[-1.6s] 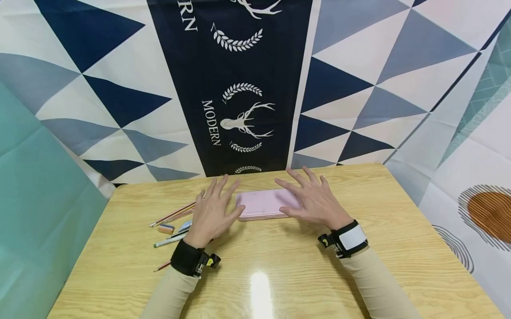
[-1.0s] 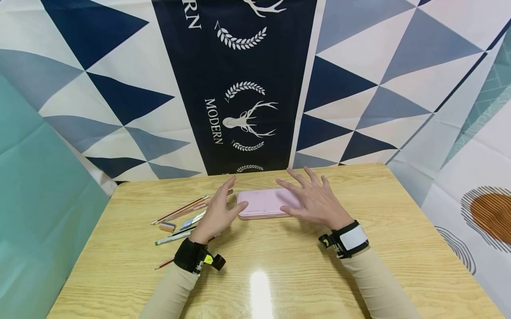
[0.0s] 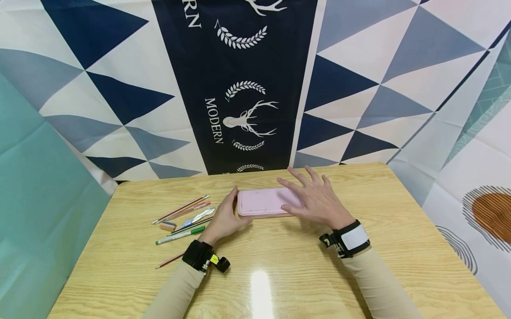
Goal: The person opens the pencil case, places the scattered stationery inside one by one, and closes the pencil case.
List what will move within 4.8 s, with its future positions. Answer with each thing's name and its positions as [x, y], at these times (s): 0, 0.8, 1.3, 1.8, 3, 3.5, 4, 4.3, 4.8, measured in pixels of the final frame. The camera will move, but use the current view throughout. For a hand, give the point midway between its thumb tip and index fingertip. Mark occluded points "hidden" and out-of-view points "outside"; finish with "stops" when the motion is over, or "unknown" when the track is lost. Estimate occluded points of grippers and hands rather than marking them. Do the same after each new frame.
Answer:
right hand: [289, 194] [291, 194] [293, 191] [279, 193] [269, 206] [269, 205] stops

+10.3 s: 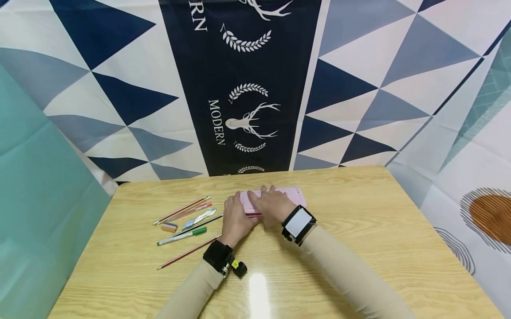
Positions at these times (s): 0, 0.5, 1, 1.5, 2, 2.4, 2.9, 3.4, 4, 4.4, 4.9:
pink pencil case: [273, 202] [272, 202] [271, 200] [272, 201] [272, 196] [272, 192] stops
right hand: [265, 206] [266, 209] [269, 207] [274, 192] [271, 176] [270, 169] [267, 168] [268, 169] [267, 168] [272, 170] [283, 169]

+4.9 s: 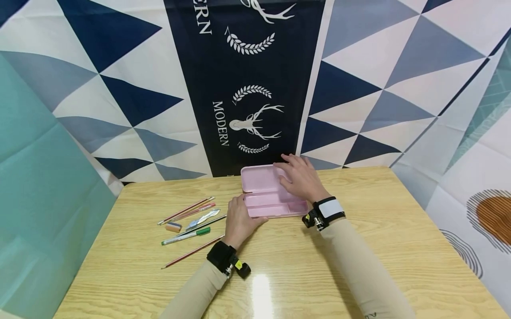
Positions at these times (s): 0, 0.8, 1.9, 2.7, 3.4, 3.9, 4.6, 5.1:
left hand: [266, 206] [265, 207] [265, 206] [264, 206] [265, 206] [264, 203] [238, 189] [229, 184]
right hand: [286, 170] [303, 170] [307, 187] [309, 190] stops

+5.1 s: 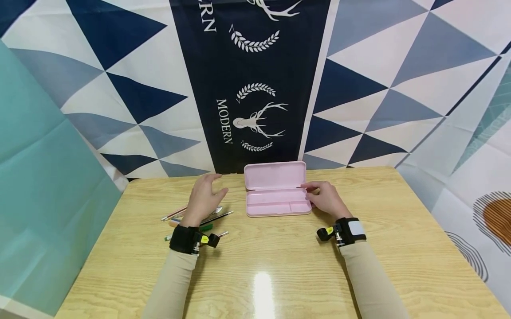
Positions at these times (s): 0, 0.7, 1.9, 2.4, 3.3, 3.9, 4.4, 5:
red pencil: [183, 209] [183, 209] [183, 209] [183, 209] [183, 209] [195, 204] [194, 203] [200, 192]
left hand: [232, 182] [215, 189] [195, 205] [188, 210] [179, 212] [178, 213] [178, 213] [181, 202]

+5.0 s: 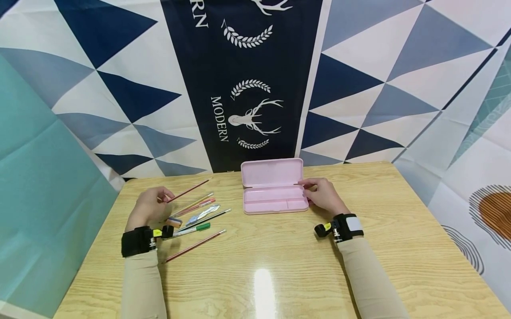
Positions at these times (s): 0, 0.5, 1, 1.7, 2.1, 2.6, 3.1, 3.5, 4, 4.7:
red pencil: [184, 193] [188, 186] [193, 186] [201, 186] [205, 185] [216, 187] [223, 187] [231, 191] [238, 191] [245, 190]
left hand: [177, 201] [180, 195] [183, 194] [193, 193] [197, 193] [207, 194] [216, 195] [225, 197] [230, 196] [236, 195]

